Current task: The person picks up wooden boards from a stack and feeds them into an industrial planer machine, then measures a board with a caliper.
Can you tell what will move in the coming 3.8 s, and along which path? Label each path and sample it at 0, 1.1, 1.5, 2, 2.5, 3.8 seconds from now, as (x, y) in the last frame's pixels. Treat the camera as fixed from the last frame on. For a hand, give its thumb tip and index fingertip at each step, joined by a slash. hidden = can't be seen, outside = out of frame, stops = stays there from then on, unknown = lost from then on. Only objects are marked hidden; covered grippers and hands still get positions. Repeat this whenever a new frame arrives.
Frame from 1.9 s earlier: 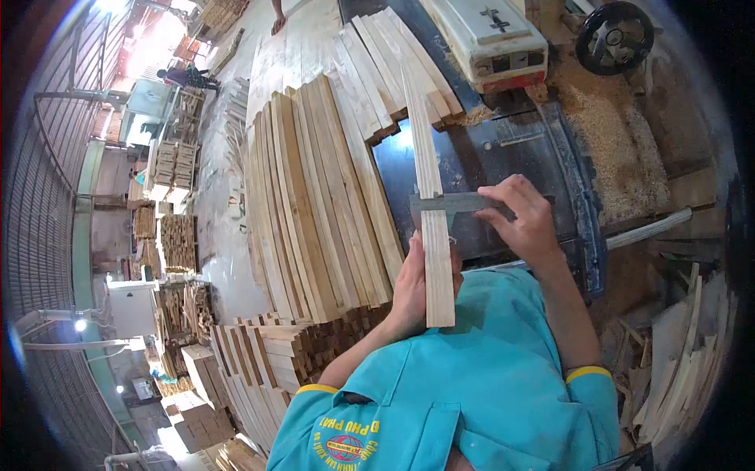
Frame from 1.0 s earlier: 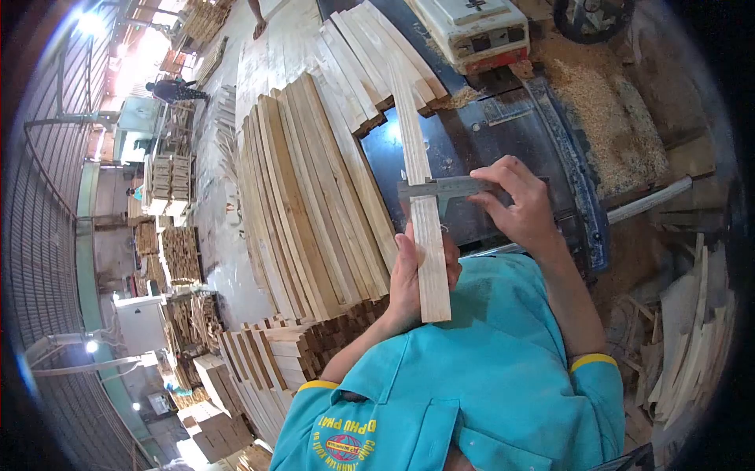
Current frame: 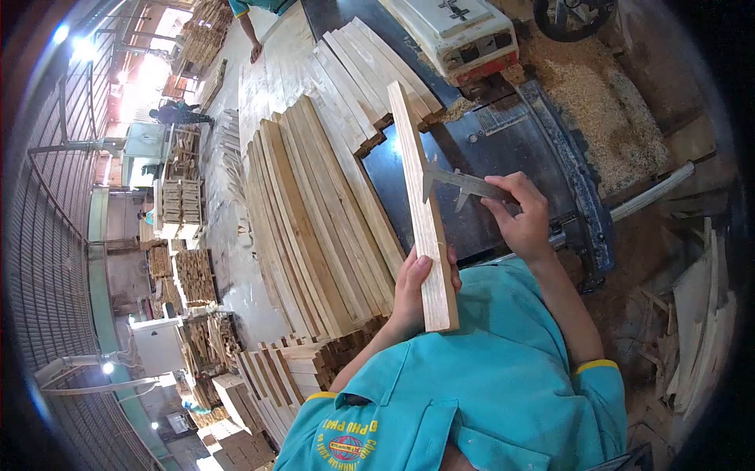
long pale wooden board: (425, 205) (408, 184) (405, 188) (405, 188) (408, 187) (402, 193)
metal vernier caliper: (471, 186) (435, 194) (431, 193) (431, 192) (434, 191) (443, 177)
left hand: (422, 254)/(443, 243) (445, 253)/(412, 226) (448, 257)/(413, 228) (448, 254)/(416, 227) (451, 253)/(418, 226) (432, 253)/(420, 229)
right hand: (485, 201)/(488, 179) (460, 200)/(453, 176) (457, 199)/(450, 177) (456, 198)/(450, 176) (458, 197)/(454, 175) (467, 188)/(464, 164)

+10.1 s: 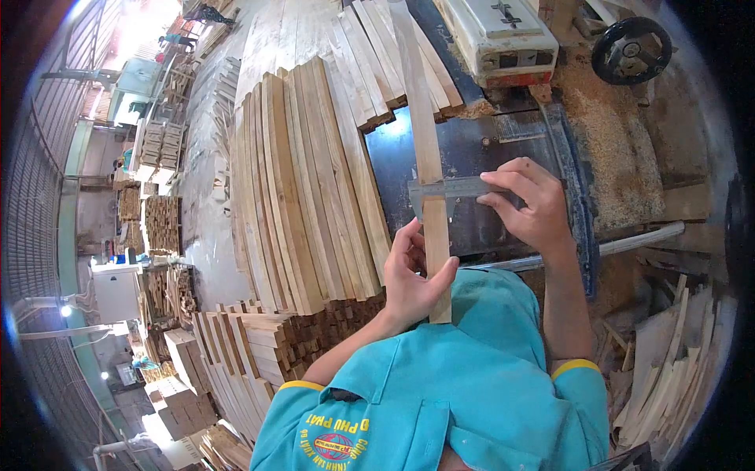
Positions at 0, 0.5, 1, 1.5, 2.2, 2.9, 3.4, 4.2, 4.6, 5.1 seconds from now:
long pale wooden board: (429, 167) (429, 166) (416, 146) (423, 166) (450, 166) (451, 173) (448, 174) (445, 172) (440, 171) (419, 167)
metal vernier caliper: (462, 187) (462, 187) (468, 161) (515, 167) (492, 175) (484, 169) (478, 169) (475, 170) (484, 158) (476, 163)
left hand: (453, 260)/(425, 221) (454, 260)/(424, 220) (447, 249)/(422, 209) (417, 238)/(430, 219) (449, 256)/(454, 217) (449, 253)/(456, 213) (444, 252)/(452, 211) (439, 247)/(454, 221) (444, 245)/(446, 214) (454, 243)/(425, 202)

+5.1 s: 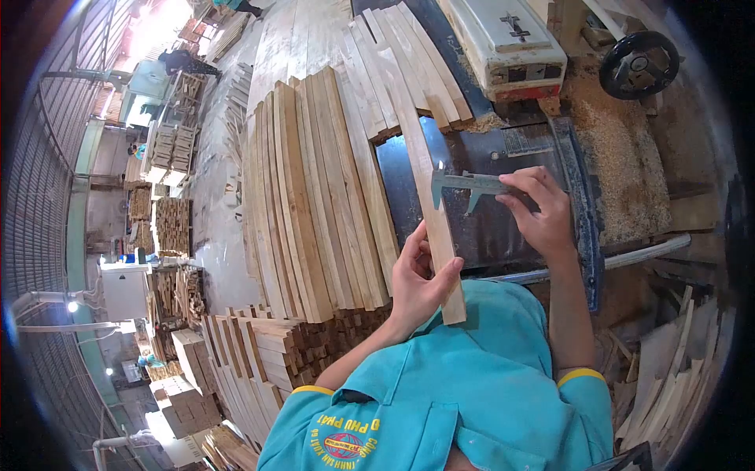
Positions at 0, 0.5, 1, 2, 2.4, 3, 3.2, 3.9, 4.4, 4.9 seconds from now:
long pale wooden board: (427, 186) (445, 184) (448, 184) (442, 182) (440, 183) (440, 195) (441, 194) (393, 202) (414, 193) (436, 199)
metal vernier caliper: (483, 184) (474, 193) (477, 195) (472, 194) (471, 195) (479, 186) (484, 186) (489, 192) (481, 195) (468, 205)
left hand: (459, 260)/(433, 220) (465, 269)/(431, 219) (463, 269)/(431, 221) (450, 261)/(434, 227) (449, 257)/(434, 228) (444, 250)/(437, 230) (442, 249)/(438, 229) (390, 241)/(410, 219) (406, 245)/(433, 226) (420, 249)/(450, 245)
right hand: (504, 198)/(507, 178) (494, 203)/(496, 183) (494, 205)/(499, 186) (489, 204)/(496, 185) (487, 205)/(493, 185) (496, 200)/(500, 181) (500, 200)/(504, 180) (504, 205)/(508, 187) (499, 210)/(502, 191) (492, 219)/(492, 198)

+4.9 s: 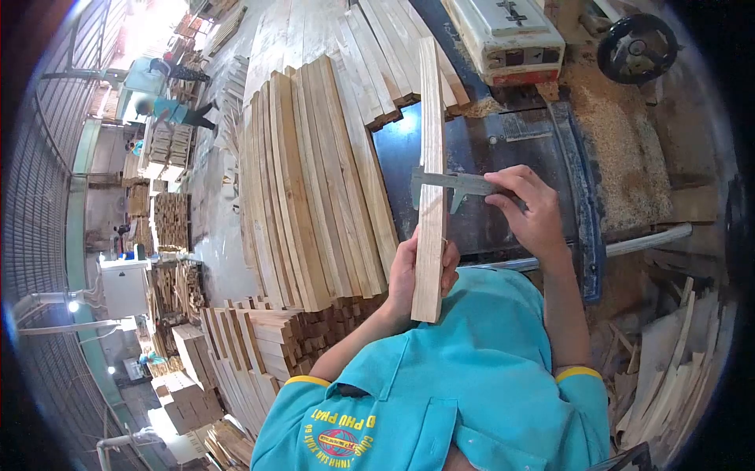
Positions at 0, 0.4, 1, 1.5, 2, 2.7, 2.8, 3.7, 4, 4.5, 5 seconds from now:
long pale wooden board: (433, 179) (433, 180) (425, 185) (439, 204) (445, 195) (443, 200) (442, 204) (443, 204) (429, 205) (403, 181) (397, 161)
metal vernier caliper: (466, 184) (481, 176) (472, 181) (472, 195) (488, 182) (479, 194) (477, 196) (473, 195) (501, 193) (472, 213) (449, 223)
left hand: (417, 230)/(448, 226) (417, 232)/(443, 237) (409, 232)/(442, 217) (412, 240)/(455, 229) (432, 247)/(459, 232) (442, 272)/(444, 248) (437, 274)/(444, 252) (432, 267)/(449, 245) (427, 261)/(442, 245) (408, 238)/(416, 230) (403, 224)/(404, 214)
right hand: (491, 199)/(490, 176) (504, 197)/(508, 174) (492, 203)/(499, 180) (492, 213)/(501, 192) (508, 205)/(516, 184) (498, 213)/(498, 192) (495, 215)/(496, 194) (493, 211)/(499, 189) (509, 208)/(526, 192) (479, 221)/(486, 211) (462, 238)/(461, 227)

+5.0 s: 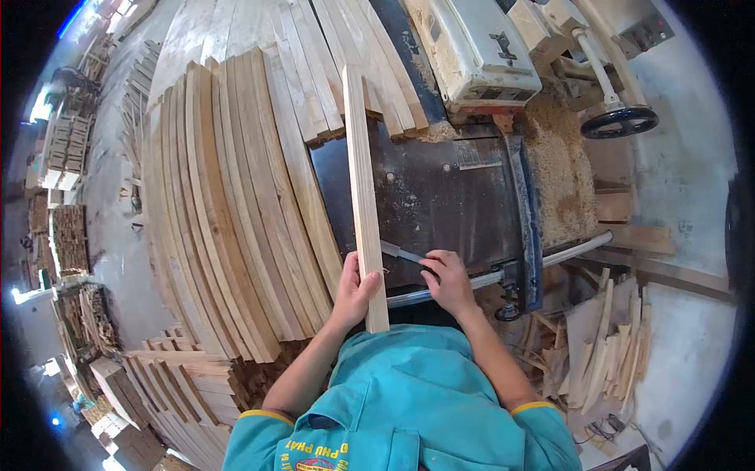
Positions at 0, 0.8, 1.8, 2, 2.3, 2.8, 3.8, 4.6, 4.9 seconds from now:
long pale wooden board: (363, 198) (440, 292) (480, 324) (463, 310) (442, 296) (427, 286) (418, 275) stops
left hand: (377, 271)/(372, 257) (453, 348)/(446, 327) (498, 375)/(478, 351) (487, 373)/(468, 352) (475, 365)/(455, 349) (466, 364)/(449, 348) (460, 353)/(442, 340) stops
right hand: (428, 274)/(426, 263) (540, 282)/(525, 279) (545, 288)/(544, 292) (574, 284)/(567, 294) (570, 284)/(558, 275) (565, 298)/(551, 265) (578, 293)/(562, 271) (581, 296)/(562, 278) (579, 298)/(561, 280)

